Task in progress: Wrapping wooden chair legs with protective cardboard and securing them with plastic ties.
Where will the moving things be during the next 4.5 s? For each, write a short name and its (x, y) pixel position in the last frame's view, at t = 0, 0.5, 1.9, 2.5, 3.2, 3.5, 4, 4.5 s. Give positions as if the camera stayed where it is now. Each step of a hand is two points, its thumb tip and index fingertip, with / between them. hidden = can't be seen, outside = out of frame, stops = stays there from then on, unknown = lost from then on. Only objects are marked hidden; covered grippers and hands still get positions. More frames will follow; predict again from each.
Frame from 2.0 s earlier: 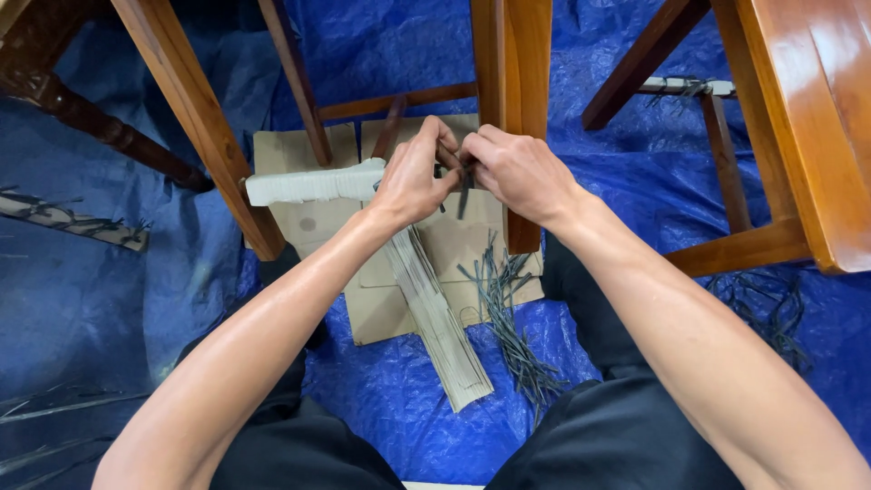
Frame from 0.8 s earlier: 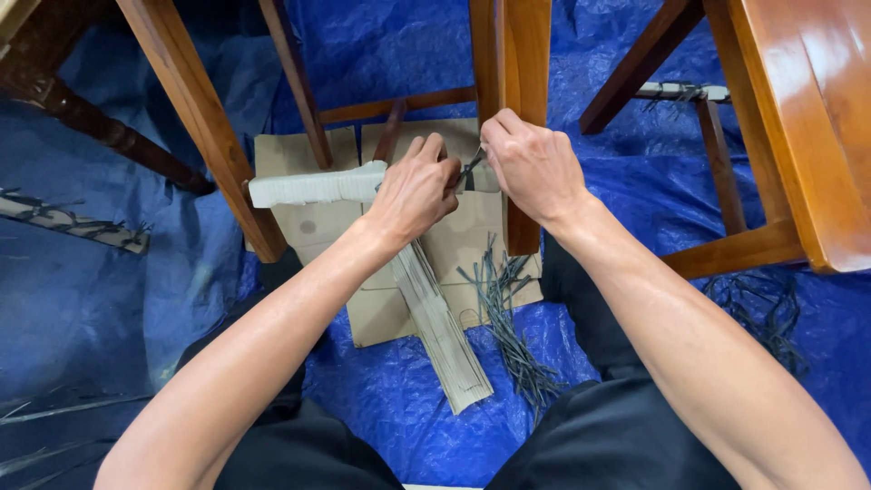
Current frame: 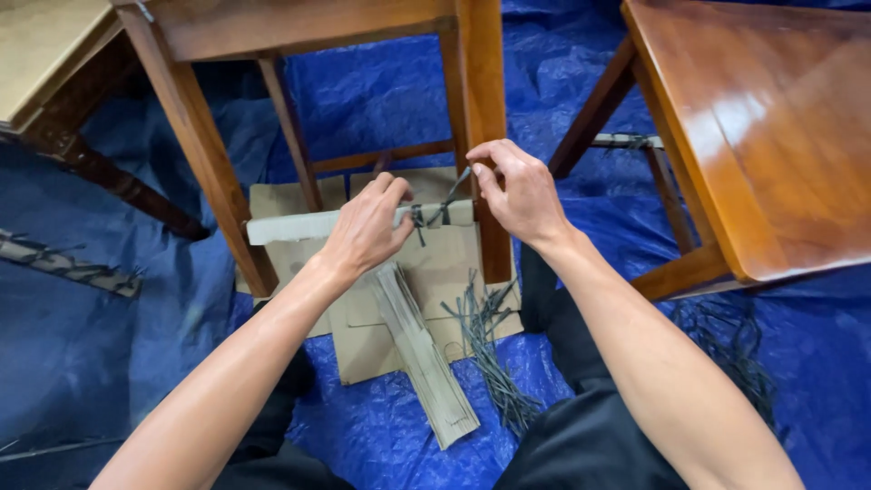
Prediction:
grey plastic tie strip: hidden hidden (458, 329) (446, 319) (382, 195) (396, 182) (377, 173) (347, 201)
left hand: (409, 216)/(405, 198) (455, 265)/(455, 257) (466, 339)/(460, 326) (459, 330)/(456, 326) (389, 193)/(393, 188) (346, 187)/(347, 177) (353, 235)/(348, 210) (342, 234)/(335, 199)
right hand: (478, 166)/(474, 154) (478, 165)/(475, 158) (488, 167)/(488, 165) (490, 173)/(489, 170) (410, 190)/(385, 210) (409, 189)/(400, 207) (400, 184)/(396, 197) (361, 193)/(360, 196)

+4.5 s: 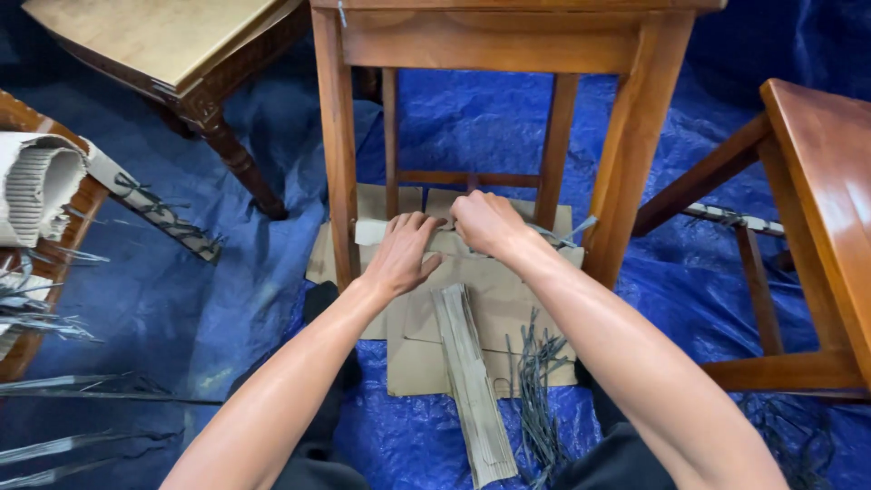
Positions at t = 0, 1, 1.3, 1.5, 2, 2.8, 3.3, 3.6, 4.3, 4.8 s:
grey plastic tie strip: (450, 225) (430, 256) (432, 259) (448, 258) (440, 247) (444, 252) (443, 247) (448, 232) (443, 226) (451, 232)
left hand: (442, 257)/(443, 222) (444, 277)/(416, 251) (444, 265)/(442, 267) (448, 270)/(447, 276) (434, 249)/(425, 261) (448, 221)/(434, 223) (449, 219)/(437, 223) (454, 218)/(438, 223) (443, 220)/(431, 219) (453, 246)/(439, 249)
right hand: (468, 221)/(464, 222) (438, 248)/(446, 239) (442, 249)/(452, 238) (442, 251)/(462, 219) (456, 246)/(460, 238) (438, 268)/(429, 274) (440, 256)/(441, 248) (437, 269)/(430, 269) (454, 235)/(450, 226) (452, 225)/(460, 227)

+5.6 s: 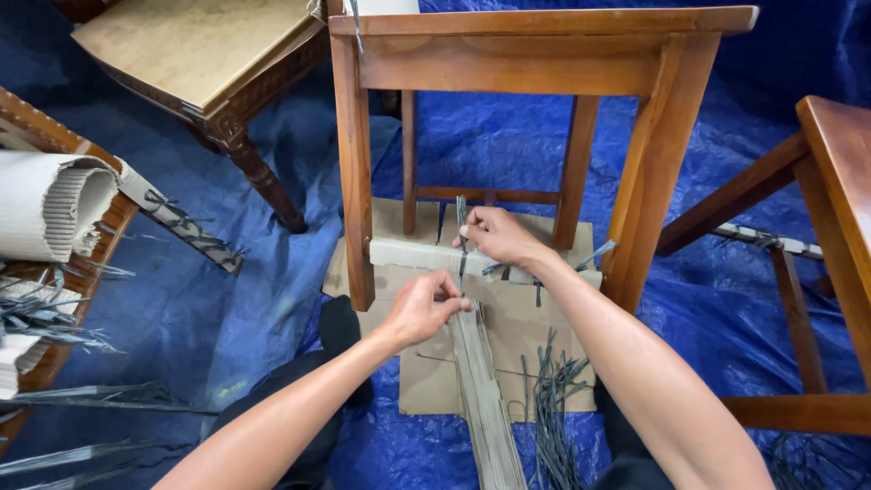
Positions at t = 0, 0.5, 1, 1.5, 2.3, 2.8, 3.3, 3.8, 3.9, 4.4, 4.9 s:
grey plastic tie strip: (463, 259) (457, 252) (458, 250) (455, 242) (454, 247) (459, 252) (460, 252) (460, 250) (460, 251) (460, 250) (478, 259)
left hand: (465, 302)/(452, 303) (458, 229)/(447, 227) (454, 224)/(447, 221) (448, 244)/(442, 242) (458, 252)/(443, 231) (446, 246)/(437, 228) (454, 243)/(448, 246) (448, 257)/(443, 259) (448, 260)/(443, 261) (449, 263)/(445, 262) (452, 376)/(452, 354)
right hand: (461, 229)/(468, 237) (453, 235)/(455, 243) (451, 241)/(455, 254) (452, 235)/(459, 252) (454, 233)/(467, 245) (466, 248)/(463, 240) (477, 251)/(466, 243) (472, 228)/(476, 226) (469, 225)/(474, 225) (471, 221)/(471, 224) (536, 258)/(536, 243)

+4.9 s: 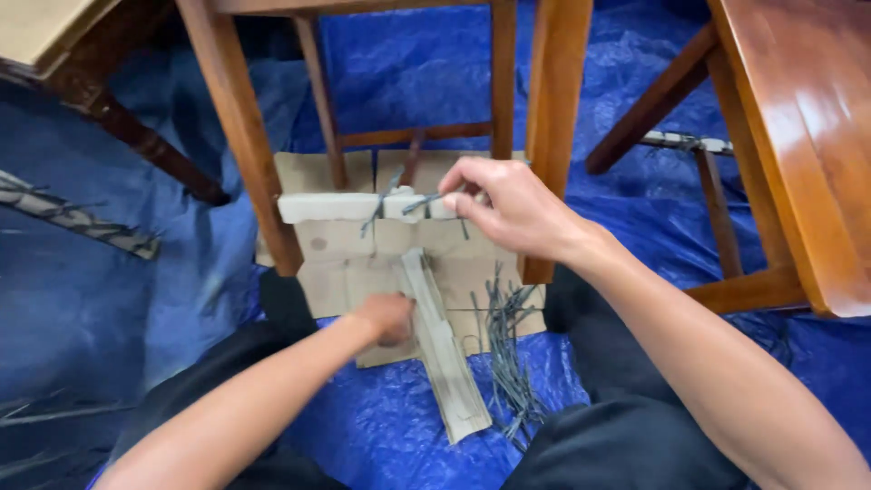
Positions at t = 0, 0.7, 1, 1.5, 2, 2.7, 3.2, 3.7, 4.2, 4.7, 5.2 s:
frayed grey plastic tie strands: hidden (488, 317) (489, 324) (435, 217) (435, 210) (469, 210) (481, 211) (508, 210) (550, 200) (553, 208) (523, 193)
left hand: (407, 336)/(406, 314) (499, 348)/(494, 332) (494, 349)/(493, 325) (441, 228)/(446, 233) (443, 218)/(442, 226) (473, 262)/(464, 278) (473, 264)/(469, 279) (481, 293)/(476, 300) (479, 390)/(474, 378) (563, 331)/(570, 355) (469, 309)/(477, 327)
right hand: (448, 201)/(448, 187) (519, 231)/(526, 227) (511, 222)/(519, 220) (556, 144)/(544, 160) (453, 207)/(440, 196) (493, 171)/(477, 188) (496, 174)/(486, 190) (509, 166)/(498, 180) (557, 154)/(546, 168) (542, 172)/(531, 197) (507, 161)/(501, 181)

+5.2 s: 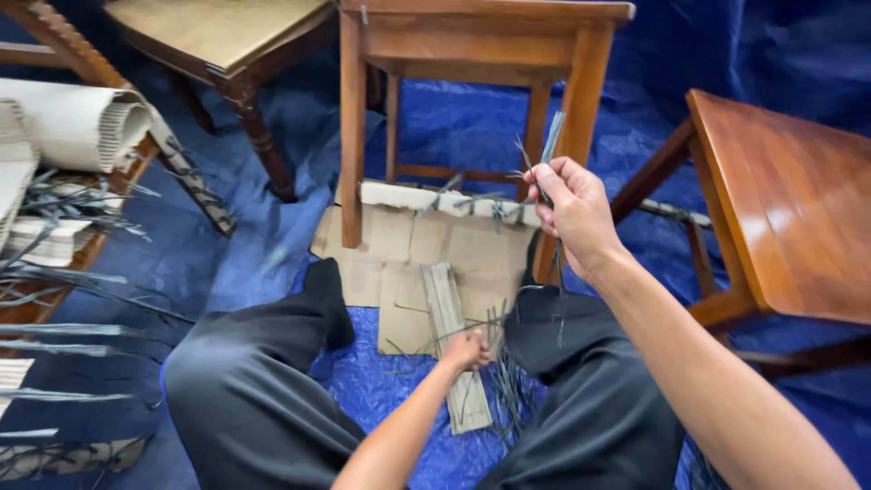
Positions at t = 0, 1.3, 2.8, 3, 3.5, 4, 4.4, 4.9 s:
frayed grey plastic tie strands: (547, 191) (423, 203) (450, 209) (448, 215) (449, 152) (408, 239) (403, 232) (396, 226)
left hand: (481, 327)/(485, 345) (408, 186)/(419, 188) (465, 231)/(477, 244) (460, 229)/(476, 246) (422, 295)/(422, 304) (413, 237)/(411, 228) (406, 236)/(408, 239) (391, 214)/(389, 218)
right hand: (539, 168)/(533, 181) (417, 191)/(412, 202) (462, 195)/(451, 194) (447, 221)/(437, 232) (452, 152)/(446, 161) (420, 207)/(421, 206) (406, 199)/(421, 193) (397, 236)/(394, 240)

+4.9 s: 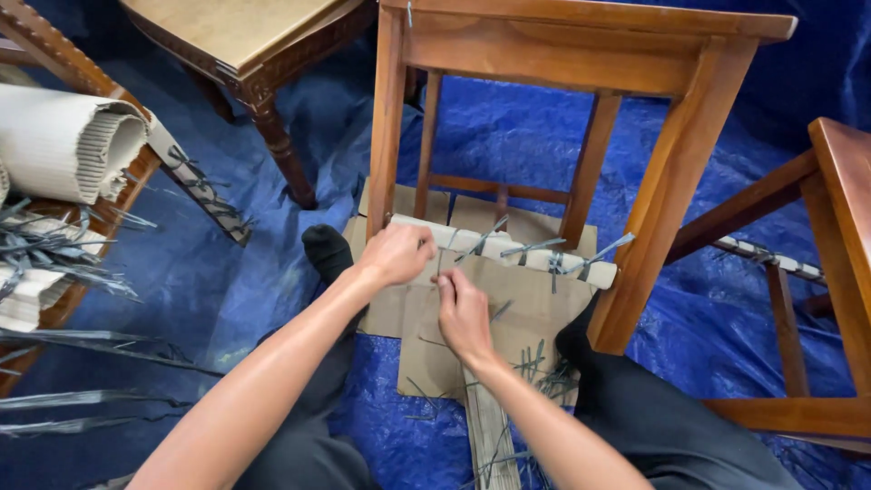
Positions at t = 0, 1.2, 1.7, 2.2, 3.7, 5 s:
frayed grey plastic tie strands: (440, 261) (448, 233) (448, 221) (457, 247) (447, 239) (458, 249)
left hand: (434, 246)/(430, 249) (454, 220)/(446, 229) (459, 225)/(445, 230) (448, 307)/(435, 301) (445, 241)/(446, 224) (435, 274)/(435, 269)
right hand: (441, 276)/(436, 278) (456, 317)/(462, 314) (451, 235)/(450, 223) (463, 219)/(470, 223) (457, 240)/(452, 234) (476, 214)/(476, 210)

